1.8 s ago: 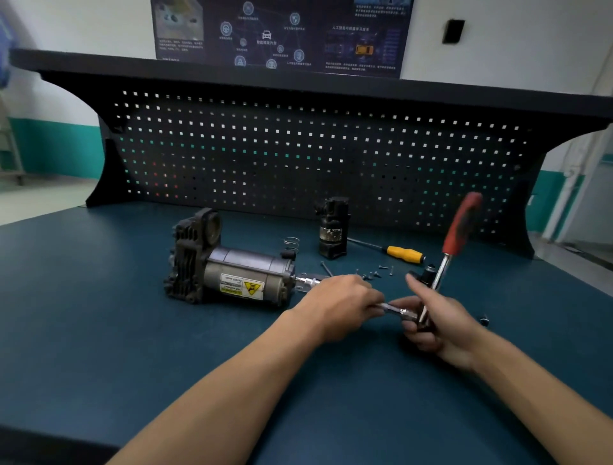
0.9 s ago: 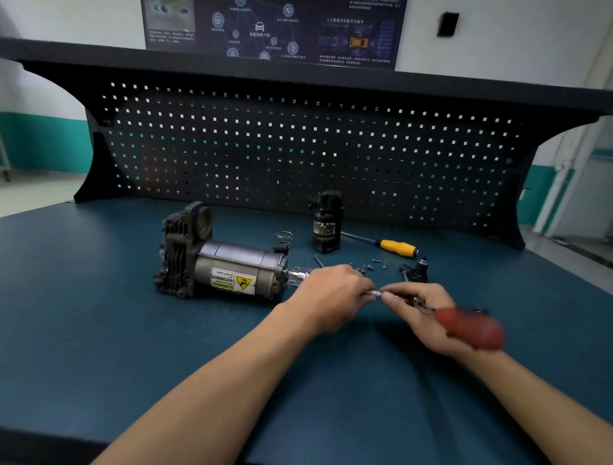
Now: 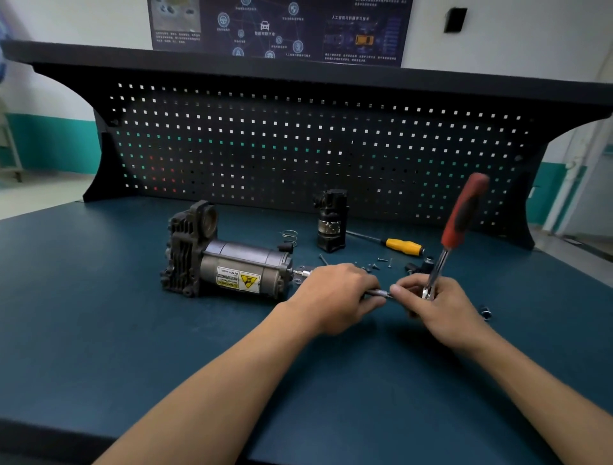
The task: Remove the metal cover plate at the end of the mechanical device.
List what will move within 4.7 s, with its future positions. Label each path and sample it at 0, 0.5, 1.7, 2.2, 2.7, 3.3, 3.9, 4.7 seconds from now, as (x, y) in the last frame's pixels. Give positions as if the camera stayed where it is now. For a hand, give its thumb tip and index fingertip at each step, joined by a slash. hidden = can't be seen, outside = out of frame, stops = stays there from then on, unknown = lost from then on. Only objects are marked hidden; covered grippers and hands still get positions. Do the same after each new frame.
red-handled ratchet wrench with extension bar: (438, 268) (439, 300) (431, 259) (434, 299) (435, 274) (431, 268) (429, 301) (422, 317)
right hand: (390, 289)/(389, 293) (392, 287)/(384, 274) (394, 285)/(397, 295) (387, 297)/(384, 295) (391, 277)/(385, 305) (381, 288)/(384, 304) (377, 290)/(382, 302) (383, 291)/(374, 284)

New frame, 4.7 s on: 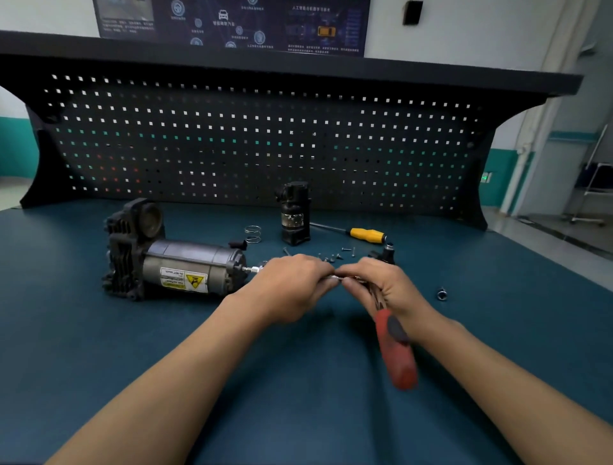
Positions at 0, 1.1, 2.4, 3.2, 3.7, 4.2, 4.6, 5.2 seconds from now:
red-handled ratchet wrench with extension bar: (379, 302) (377, 287) (379, 303) (384, 281) (374, 265) (380, 261) (375, 310) (371, 266)
left hand: (337, 275)/(329, 278) (336, 279)/(330, 277) (335, 279)/(332, 278) (336, 292)/(325, 291) (329, 294)/(331, 291) (332, 293)/(327, 294) (328, 288)/(326, 288) (327, 294)/(334, 287)
right hand: (342, 280)/(333, 274) (341, 282)/(334, 277) (340, 290)/(332, 277) (342, 282)/(340, 299) (348, 270)/(347, 292) (344, 274)/(337, 294) (335, 291)/(332, 283) (340, 276)/(337, 292)

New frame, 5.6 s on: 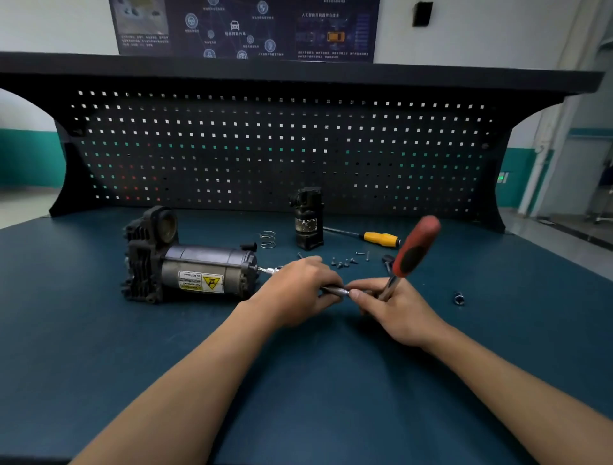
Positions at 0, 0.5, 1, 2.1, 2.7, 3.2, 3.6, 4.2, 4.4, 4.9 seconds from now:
red-handled ratchet wrench with extension bar: (392, 283) (393, 296) (384, 266) (385, 263) (392, 291) (383, 261) (392, 271) (387, 259) (383, 265) (389, 302)
left hand: (342, 294)/(343, 288) (343, 288)/(342, 286) (343, 289)/(343, 286) (344, 288)/(346, 283) (347, 283)/(347, 280) (346, 285)/(346, 282) (350, 292)/(342, 289) (347, 292)/(345, 290) (347, 288)/(344, 286) (348, 282)/(339, 285)
right hand: (348, 291)/(340, 291) (346, 288)/(343, 292) (355, 273)/(350, 286) (362, 260)/(358, 287) (348, 285)/(345, 280) (361, 265)/(354, 286) (347, 293)/(348, 288) (358, 263)/(347, 292) (360, 268)/(350, 296) (351, 284)/(344, 283)

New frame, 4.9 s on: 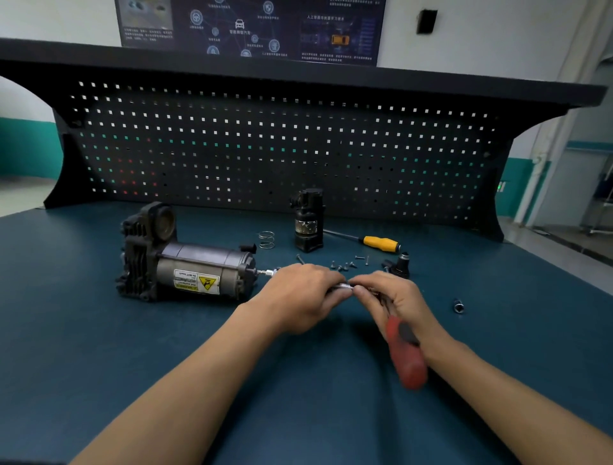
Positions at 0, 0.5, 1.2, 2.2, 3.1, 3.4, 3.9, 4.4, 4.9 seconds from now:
red-handled ratchet wrench with extension bar: (390, 309) (388, 267) (390, 307) (391, 301) (386, 266) (386, 328) (397, 276) (388, 268) (387, 315)
left hand: (349, 287)/(339, 289) (347, 294)/(341, 289) (347, 289)/(346, 288) (347, 291)/(341, 292) (343, 302)/(342, 296) (346, 295)/(336, 296) (343, 298)/(336, 299) (345, 301)/(341, 296) (344, 292)/(334, 291)
right hand: (352, 288)/(345, 288) (363, 271)/(352, 293) (356, 283)/(350, 290) (356, 282)/(355, 299) (353, 280)/(352, 301) (348, 312)/(339, 295) (348, 281)/(342, 303) (348, 289)/(349, 300) (348, 297)/(341, 296)

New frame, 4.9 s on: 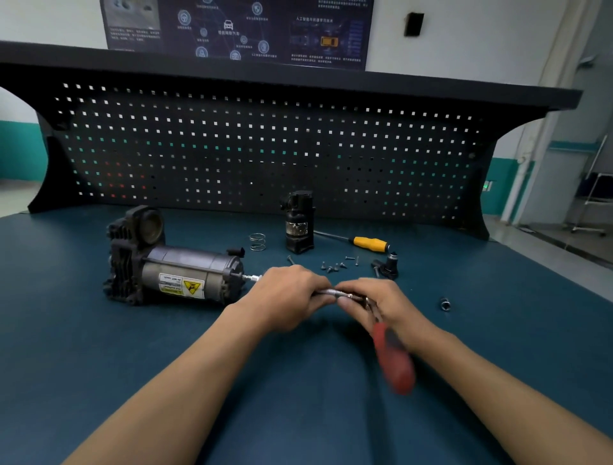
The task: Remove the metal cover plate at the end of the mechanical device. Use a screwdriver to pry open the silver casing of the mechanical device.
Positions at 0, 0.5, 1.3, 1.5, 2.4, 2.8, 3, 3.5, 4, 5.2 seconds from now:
red-handled ratchet wrench with extension bar: (375, 314) (377, 265) (382, 267) (381, 270) (397, 265) (403, 288) (408, 290) (405, 297) (402, 302) (416, 297)
silver and black compressor unit: (175, 269) (175, 269) (175, 269) (175, 269) (160, 255) (161, 255) (181, 265) (180, 260) (180, 260) (178, 270)
long metal bolt: hidden hidden hidden hidden hidden hidden hidden (309, 290) (289, 276) (299, 279)
left hand: (334, 293)/(325, 292) (331, 302)/(327, 298) (340, 304)/(332, 301) (337, 305)/(330, 300) (228, 282)/(234, 262) (235, 278)/(241, 272) (287, 282)/(283, 284) (319, 276)/(312, 276) (346, 255)/(343, 260) (212, 298)/(231, 234)
right hand: (337, 298)/(330, 297) (344, 277)/(337, 298) (350, 277)/(344, 303) (345, 284)/(338, 305) (370, 269)/(376, 315) (388, 302)/(404, 313) (392, 306)/(409, 314) (392, 313)/(413, 319) (392, 316)/(417, 323) (357, 275)/(363, 289)

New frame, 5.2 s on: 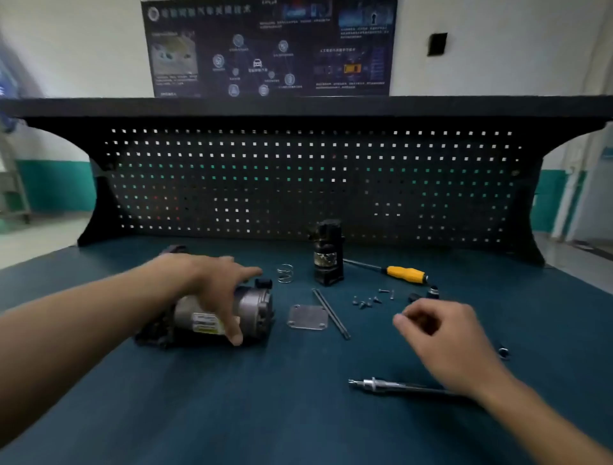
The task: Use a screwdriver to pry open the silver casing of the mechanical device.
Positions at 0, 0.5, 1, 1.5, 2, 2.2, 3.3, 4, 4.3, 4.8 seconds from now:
silver and black compressor unit: (203, 312) (212, 299) (237, 293) (207, 286) (214, 283) (217, 278) (220, 298) (213, 314) (202, 312) (201, 313)
left hand: (237, 343)/(258, 269) (255, 337)/(274, 252) (308, 344)/(304, 224) (298, 339)/(285, 228) (300, 340)/(287, 238) (302, 344)/(287, 233) (300, 368)/(312, 285) (285, 365)/(284, 311) (276, 353)/(266, 310) (290, 335)/(263, 304)
right hand: (394, 318)/(402, 335) (297, 255)/(317, 251) (283, 300)/(312, 309) (291, 310)/(290, 290) (297, 313)/(295, 298) (289, 308)/(292, 294) (296, 337)/(302, 319) (310, 261)/(327, 296) (396, 276)/(402, 254) (394, 275)/(400, 270)

